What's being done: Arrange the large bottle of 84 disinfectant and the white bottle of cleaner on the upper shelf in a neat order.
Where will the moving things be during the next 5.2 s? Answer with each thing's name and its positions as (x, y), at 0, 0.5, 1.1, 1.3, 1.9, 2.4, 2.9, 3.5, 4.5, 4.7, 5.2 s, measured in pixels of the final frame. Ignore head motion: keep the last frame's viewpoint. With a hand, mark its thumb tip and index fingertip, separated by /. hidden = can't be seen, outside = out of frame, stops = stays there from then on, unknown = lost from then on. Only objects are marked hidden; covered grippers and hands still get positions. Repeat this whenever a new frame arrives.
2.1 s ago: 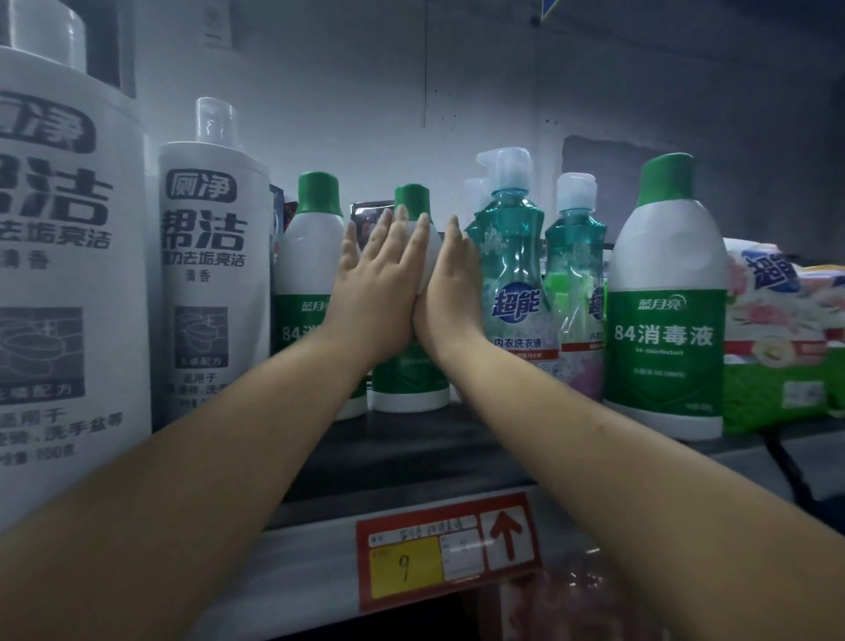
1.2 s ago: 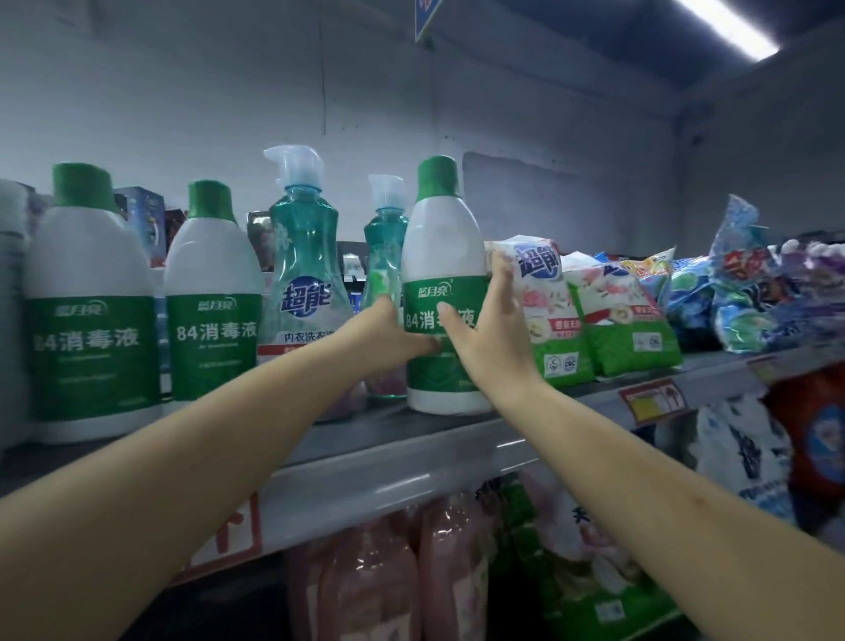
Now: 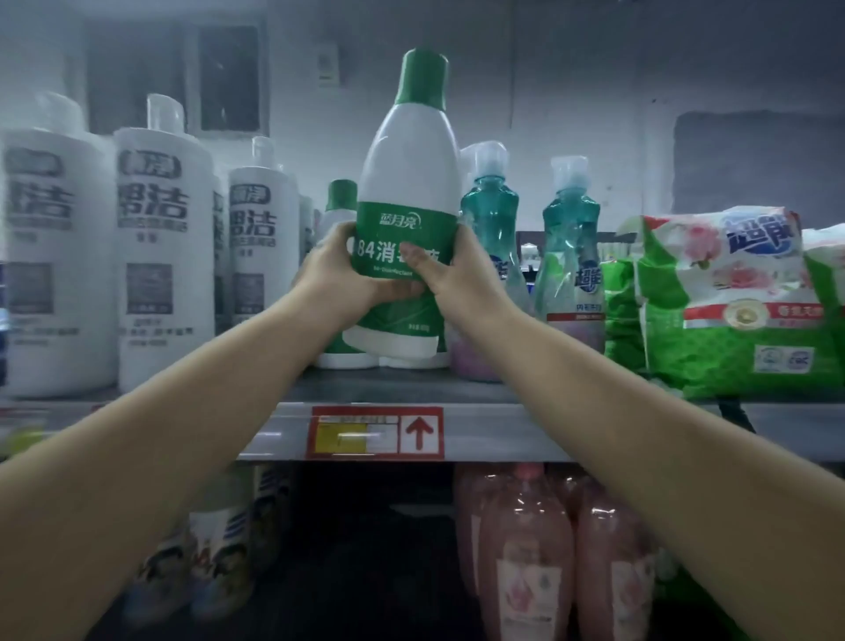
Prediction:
large white 84 disinfectant bottle with green cap: (407, 218) (349, 266) (334, 274) (336, 274) (335, 275) (254, 347) stops
small translucent 84 bottle with red cap: hidden hidden hidden hidden hidden hidden (87, 509) (87, 509) (108, 511) stops
small translucent 84 bottle with red cap: (219, 535) (219, 535) (219, 535) (219, 535) (219, 535) (219, 535) (219, 535) (219, 535) (230, 504) stops
left hand: (433, 281)/(382, 228) (371, 317)/(329, 277) (359, 323)/(316, 289) (358, 324)/(314, 288) (353, 323)/(311, 291) (292, 317)/(277, 280) (95, 552)/(102, 535) (83, 562)/(77, 531) (123, 544)/(95, 507) (120, 546)/(92, 508) (128, 555)/(102, 508)
right hand: (399, 240)/(422, 225) (341, 288)/(361, 274) (355, 313)/(360, 268) (359, 317)/(363, 266) (354, 330)/(362, 294) (299, 322)/(314, 250) (159, 600)/(140, 589) (138, 578)/(155, 568) (144, 582)/(154, 571) (141, 587)/(150, 568) (185, 564)/(240, 513)

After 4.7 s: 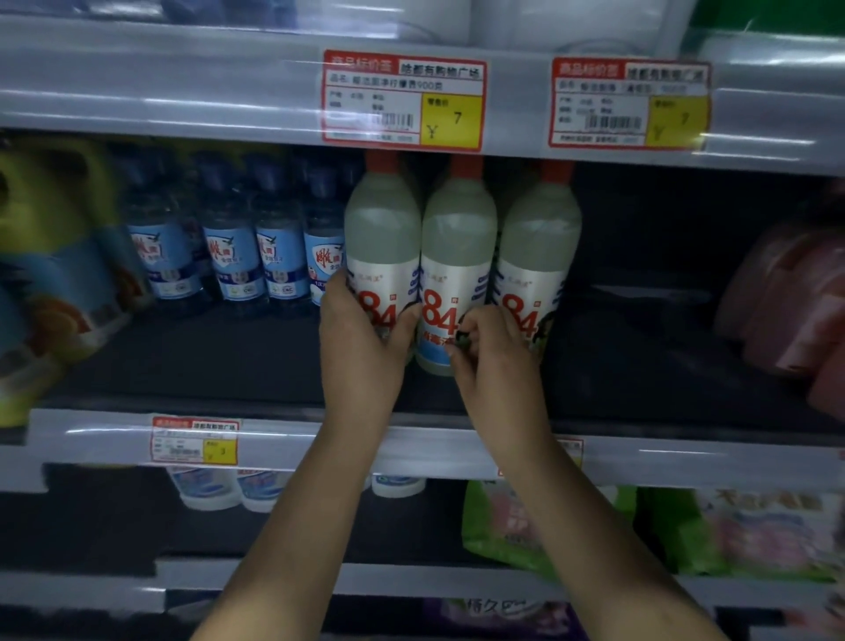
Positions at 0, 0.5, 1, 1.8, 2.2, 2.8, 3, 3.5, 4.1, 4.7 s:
tall white toilet cleaner bottle: (383, 19) (383, 19) (383, 19) (383, 19) (383, 19) outside outside outside outside outside
tall white toilet cleaner bottle: (581, 22) (581, 22) (581, 22) (581, 22) (581, 22) outside outside outside outside outside
small translucent 84 bottle with red cap: (383, 267) (380, 266) (384, 266) (385, 305) stops
small translucent 84 bottle with red cap: (535, 268) (532, 273) (530, 272) (530, 288) stops
left hand: (417, 304)/(363, 263) (425, 314)/(367, 264) (442, 323)/(373, 263) (443, 304)/(399, 228) (449, 2)/outside outside outside outside outside unknown
right hand: (448, 346)/(458, 328) (498, 326)/(559, 277) (498, 322)/(562, 271) (472, 317)/(474, 245) outside outside outside outside outside outside

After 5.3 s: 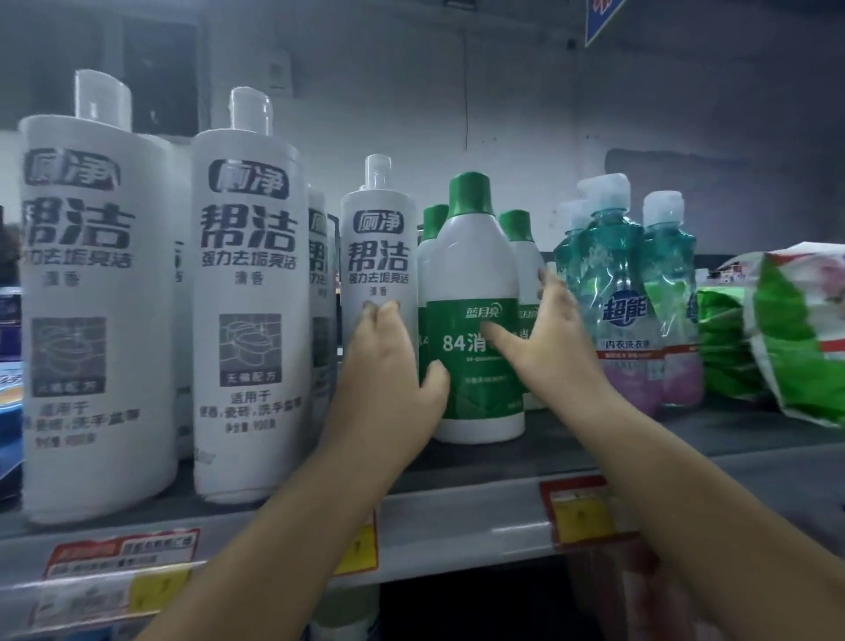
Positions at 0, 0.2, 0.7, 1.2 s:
left hand: (435, 346)/(393, 280) (470, 343)/(446, 269) (468, 350)/(452, 288) (472, 361)/(467, 311)
right hand: (477, 320)/(536, 262) (473, 331)/(487, 315) (463, 340)/(470, 328) (461, 335)/(472, 324)

